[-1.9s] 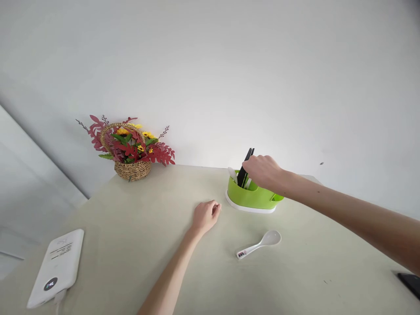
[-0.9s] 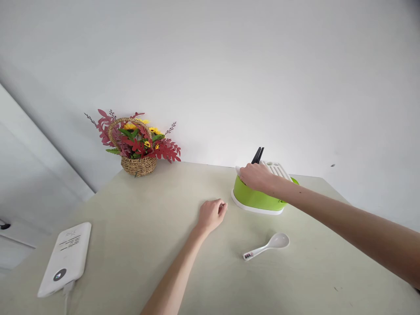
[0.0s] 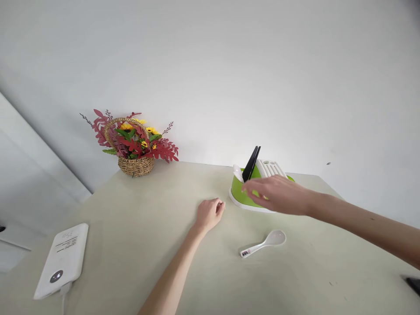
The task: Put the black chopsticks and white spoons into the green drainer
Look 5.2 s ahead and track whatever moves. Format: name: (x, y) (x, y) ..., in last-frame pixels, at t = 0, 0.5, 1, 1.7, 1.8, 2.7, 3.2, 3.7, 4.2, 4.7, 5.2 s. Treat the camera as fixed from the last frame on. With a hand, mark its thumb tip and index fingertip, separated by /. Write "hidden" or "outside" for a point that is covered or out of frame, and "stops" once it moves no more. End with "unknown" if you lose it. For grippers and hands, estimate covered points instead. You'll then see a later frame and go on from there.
green drainer with white rack: (256, 188) (256, 188) (256, 188) (256, 188) (256, 188) (256, 188) (256, 188) (256, 188) (262, 190) (286, 185) (309, 184)
white spoon: (266, 242) (266, 242) (265, 241) (268, 169) (271, 161) (251, 179) (248, 184) (313, 180) stops
right hand: (250, 193)/(246, 196) (288, 226)/(278, 221) (277, 234)/(277, 237) (293, 160)/(284, 159) (295, 153)/(286, 152) (265, 174)/(259, 181) (255, 178)/(254, 185) (252, 189)/(250, 174) (259, 188)/(264, 164) (290, 185)/(293, 163) (317, 184)/(321, 162)

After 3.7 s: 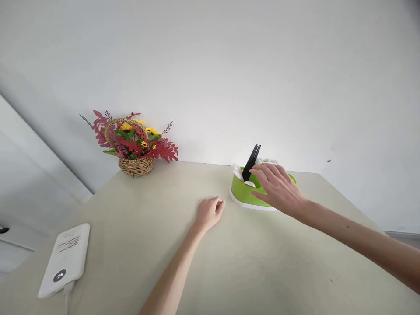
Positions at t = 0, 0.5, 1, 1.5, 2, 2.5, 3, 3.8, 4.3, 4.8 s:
green drainer with white rack: (257, 191) (262, 188) (286, 183) (310, 182) (315, 181) stops
right hand: (252, 187)/(250, 172) (259, 186)/(264, 162) (290, 183)/(294, 160) (318, 181)/(322, 160) (304, 196)/(310, 177) (267, 207)/(261, 207) (266, 210)/(262, 212) stops

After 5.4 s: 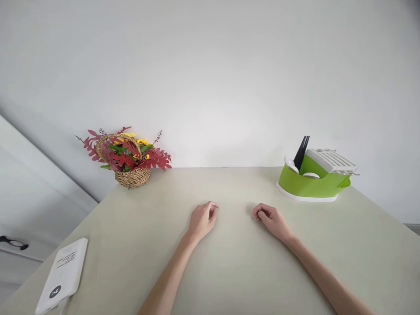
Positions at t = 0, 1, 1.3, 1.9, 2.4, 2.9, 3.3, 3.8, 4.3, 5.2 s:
green drainer with white rack: (315, 179) (315, 179) (315, 179) (315, 179) (315, 179) (314, 179) (314, 179) (310, 178) (285, 179) (240, 192)
left hand: (216, 210)/(219, 210) (215, 209)/(218, 210) (215, 209)/(218, 210) (215, 209)/(218, 210) (215, 210)/(218, 210) (215, 210)/(218, 210) (216, 209)/(219, 210) (216, 209)/(219, 210) (216, 208)/(219, 210) (205, 198)/(204, 197)
right hand: (261, 215)/(255, 218) (260, 214)/(255, 217) (260, 214)/(255, 217) (264, 211)/(259, 212) (316, 201)/(329, 194) (310, 200)/(344, 190) (312, 199)/(340, 186) (312, 200)/(334, 187) (295, 200)/(300, 188) (258, 215)/(253, 204)

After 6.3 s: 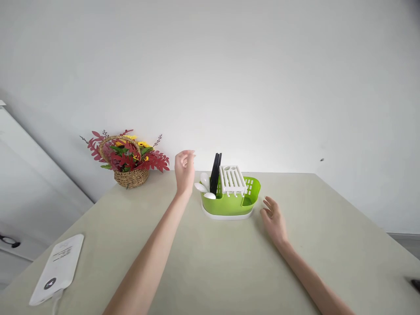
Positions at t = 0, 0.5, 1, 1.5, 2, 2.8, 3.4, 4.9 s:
bunch of black chopsticks: (215, 173) (215, 174) (214, 175) (213, 167) (190, 123) (156, 222) (142, 243) (133, 249)
left hand: (192, 154)/(191, 154) (228, 155)/(217, 153) (225, 157)/(225, 163) (212, 136)/(216, 150) (153, 82)/(185, 104) (159, 174)/(158, 187) (169, 195)/(166, 208) (163, 208)/(162, 209)

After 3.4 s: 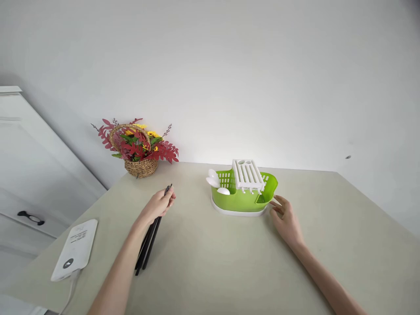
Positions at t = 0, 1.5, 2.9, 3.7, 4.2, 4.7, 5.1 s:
bunch of black chopsticks: (151, 233) (142, 236) (151, 238) stops
white spoon: (213, 182) (213, 182) hidden hidden hidden hidden (210, 171)
white spoon: (223, 191) (223, 191) (223, 191) (224, 178) (226, 174) (226, 168) (202, 154)
white spoon: (213, 176) (213, 176) hidden hidden hidden hidden (210, 168)
left hand: (178, 187)/(174, 198) (171, 198)/(170, 200) (231, 196)/(228, 181) (226, 179)/(224, 181) (227, 174)/(221, 180) (229, 167)/(222, 173) (197, 143)/(196, 154)

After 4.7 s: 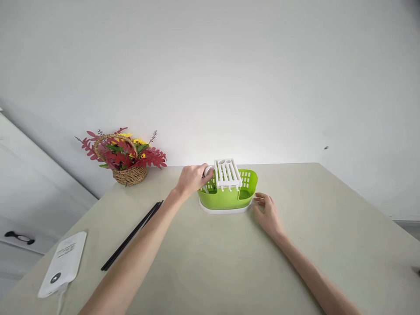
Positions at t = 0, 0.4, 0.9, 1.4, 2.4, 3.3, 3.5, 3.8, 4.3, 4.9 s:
green drainer with white rack: (227, 190) (227, 190) (227, 190) (227, 190) (227, 190) (227, 190) (226, 186) (212, 182) (176, 177) (169, 177)
white spoon: hidden (191, 175) (165, 214) (157, 238) (159, 239) (155, 225) stops
white spoon: (207, 171) (182, 160) (172, 198) (166, 222) (168, 223) (161, 217) stops
white spoon: hidden (190, 172) (163, 212) (157, 234) (155, 236) (150, 226) stops
left hand: (211, 169)/(206, 175) (177, 149)/(178, 160) (177, 186)/(169, 195) (175, 210)/(164, 213) (176, 207)/(167, 212) (246, 195)/(245, 177) (244, 191)/(246, 178) (220, 179)/(223, 175) (173, 168)/(174, 166) (173, 175)/(175, 166)

